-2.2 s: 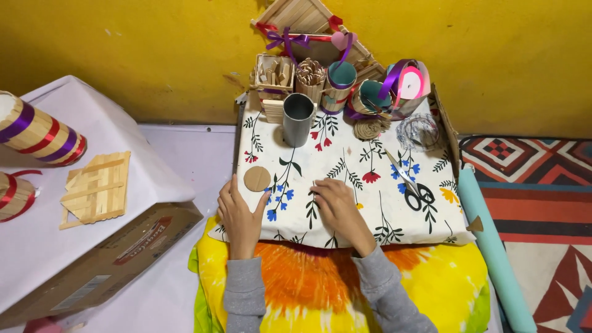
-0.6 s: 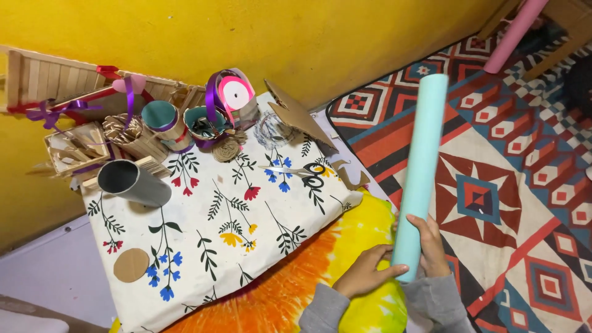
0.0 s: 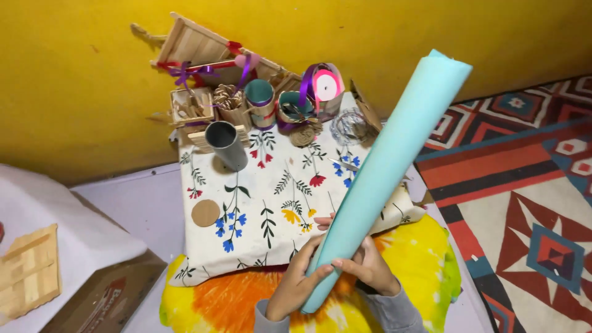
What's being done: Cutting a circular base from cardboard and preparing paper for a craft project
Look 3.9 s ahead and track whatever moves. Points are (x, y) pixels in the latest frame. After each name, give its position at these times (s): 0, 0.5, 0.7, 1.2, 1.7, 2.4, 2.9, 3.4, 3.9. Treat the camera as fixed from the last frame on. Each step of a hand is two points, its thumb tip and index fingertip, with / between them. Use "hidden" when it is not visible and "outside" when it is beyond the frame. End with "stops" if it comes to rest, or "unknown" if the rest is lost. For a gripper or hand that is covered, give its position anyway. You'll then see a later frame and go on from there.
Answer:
light blue paper roll: (384, 176) (319, 212) (311, 219) (363, 114) (296, 79) (280, 147) (295, 230) (298, 229) (283, 231)
left hand: (334, 262)/(334, 236) (289, 265)/(290, 245) (292, 245)/(295, 222) (297, 224)/(299, 173) (328, 174)/(277, 113) (276, 227)/(278, 212) (283, 271)/(294, 277) (271, 252)/(270, 273) (268, 251)/(277, 249)
right hand: (335, 260)/(330, 217) (319, 258)/(314, 224) (302, 264)/(306, 228) (313, 197)/(324, 181) (280, 159)/(284, 138) (287, 224)/(297, 200) (300, 282)/(311, 259) (309, 237)/(304, 203) (287, 210)/(289, 186)

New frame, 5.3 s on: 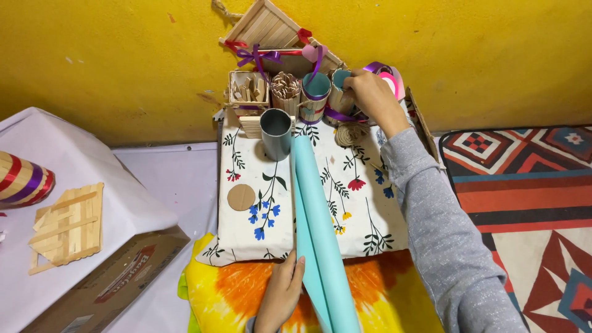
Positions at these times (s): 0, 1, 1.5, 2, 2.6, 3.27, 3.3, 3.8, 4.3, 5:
light blue paper roll: (319, 236) (318, 236) (318, 235) (318, 235) (319, 235) (324, 237) (326, 237) (340, 237) (338, 227) (340, 231)
left hand: (303, 257)/(312, 248) (303, 256)/(312, 255) (305, 256)/(313, 262) (305, 257)/(314, 256) (309, 257)/(311, 244) (315, 253)/(320, 243) (316, 252)/(321, 241) (306, 254)/(311, 249) (296, 243)/(297, 223) (288, 242)/(303, 221)
right hand: (351, 92)/(353, 96) (346, 75)/(348, 62) (357, 126)/(363, 118) (365, 85)/(362, 79) (347, 75)/(338, 77) (330, 199)/(329, 171) (326, 220)/(323, 188) (346, 233)/(338, 204) (345, 213)/(339, 184) (319, 199)/(324, 187)

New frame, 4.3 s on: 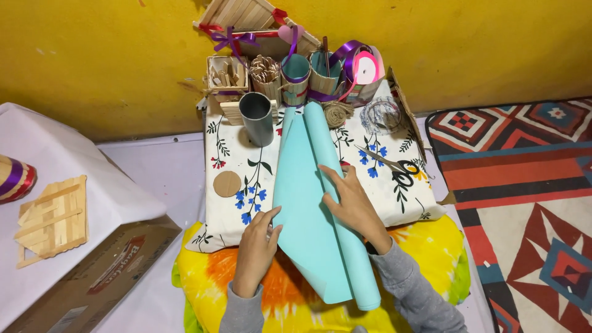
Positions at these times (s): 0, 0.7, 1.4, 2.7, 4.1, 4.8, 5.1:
light blue paper roll: (321, 208) (324, 212) (319, 223) (317, 219) (327, 217) stops
grey tube: (257, 118) (257, 118) (260, 117) (285, 191) (303, 190) stops
left hand: (280, 225)/(281, 207) (274, 225)/(287, 204) (332, 240)/(324, 217) (280, 221)/(260, 204) (316, 212)/(290, 191) (300, 205)/(290, 191) (306, 205)/(287, 180)
right hand: (327, 194)/(320, 166) (303, 183)/(307, 171) (244, 127)/(263, 95) (264, 180)/(287, 169) (328, 196)/(310, 173) (306, 195)/(311, 181) (308, 193)/(313, 180)

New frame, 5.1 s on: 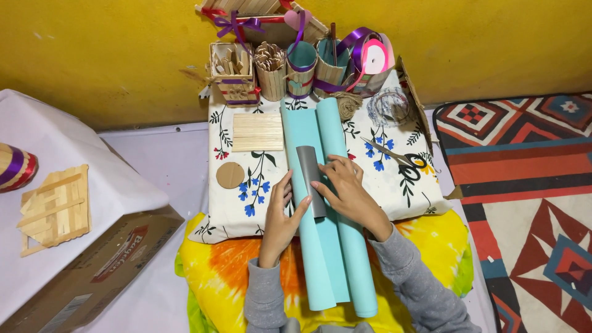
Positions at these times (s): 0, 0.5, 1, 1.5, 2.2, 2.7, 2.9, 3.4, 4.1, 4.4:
light blue paper roll: (328, 211) (329, 212) (331, 211) (328, 211) (327, 210) (333, 208) (334, 208) (339, 206) (332, 219) (325, 214)
grey tube: (312, 180) (314, 177) (315, 182) (316, 181) (316, 178) (317, 178) (323, 168) hidden hidden hidden
left hand: (311, 197)/(291, 171) (326, 207)/(295, 168) (316, 223)/(295, 171) (315, 227)/(299, 173) (327, 195)/(303, 178) (326, 199)/(305, 177) (331, 203)/(316, 178) (337, 195)/(326, 177) (326, 207)/(316, 184) (303, 209)/(294, 187)
right hand: (313, 185)/(318, 171) (315, 180)/(319, 171) (309, 177)/(320, 169) (318, 223)/(311, 147) (328, 224)/(317, 156) (337, 190)/(326, 166) (339, 190)/(328, 164) (342, 188)/(337, 167) (336, 186)/(332, 165) (346, 192)/(339, 165)

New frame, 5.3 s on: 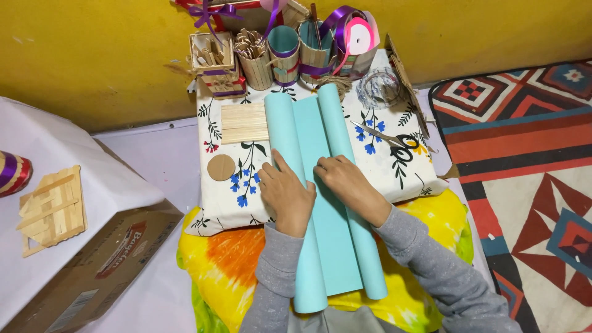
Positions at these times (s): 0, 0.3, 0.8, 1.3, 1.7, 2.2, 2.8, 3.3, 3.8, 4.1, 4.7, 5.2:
brown pen: (315, 22) (315, 22) (315, 22) (315, 22) (315, 22) (315, 22) (316, 18) (329, 5) (344, 137) (362, 134) (395, 149) (391, 152)
left hand: (306, 184)/(273, 153) (306, 183)/(275, 153) (306, 191)/(270, 152) (310, 190)/(280, 158) (311, 188)/(303, 158) (311, 191)/(334, 161) (313, 192)/(334, 157) (313, 194)/(333, 159) stops
right hand: (330, 177)/(319, 174) (299, 157)/(302, 161) (287, 168)/(302, 167) (295, 167)/(306, 161) (316, 149)/(315, 142) (334, 124)/(325, 118) (309, 11)/(322, 11) outside (347, 135)/(332, 137) (360, 131)/(353, 128) (391, 134)/(385, 133) (391, 155)/(376, 145)

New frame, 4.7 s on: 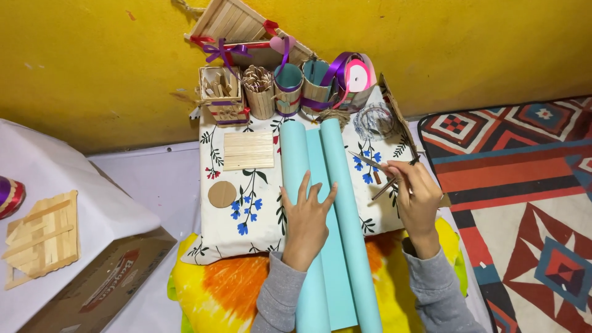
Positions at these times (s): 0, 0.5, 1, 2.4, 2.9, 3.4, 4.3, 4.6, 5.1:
brown pen: (395, 179) (390, 181) (358, 198) (334, 191) (339, 194) (353, 195) (341, 192) stops
left hand: (315, 217)/(336, 191) (313, 219)/(335, 191) (316, 219)/(334, 186) (294, 213)/(287, 174) (301, 203)/(297, 173) (301, 207)/(302, 175) (312, 224)/(308, 181) stops
right hand: (391, 165)/(386, 163) (390, 184)/(376, 174) (343, 197)/(349, 192) (322, 194)/(324, 185) (328, 190)/(328, 182) (343, 190)/(330, 184) (334, 195)/(340, 189) (333, 192)/(339, 188) (333, 195)/(365, 175)

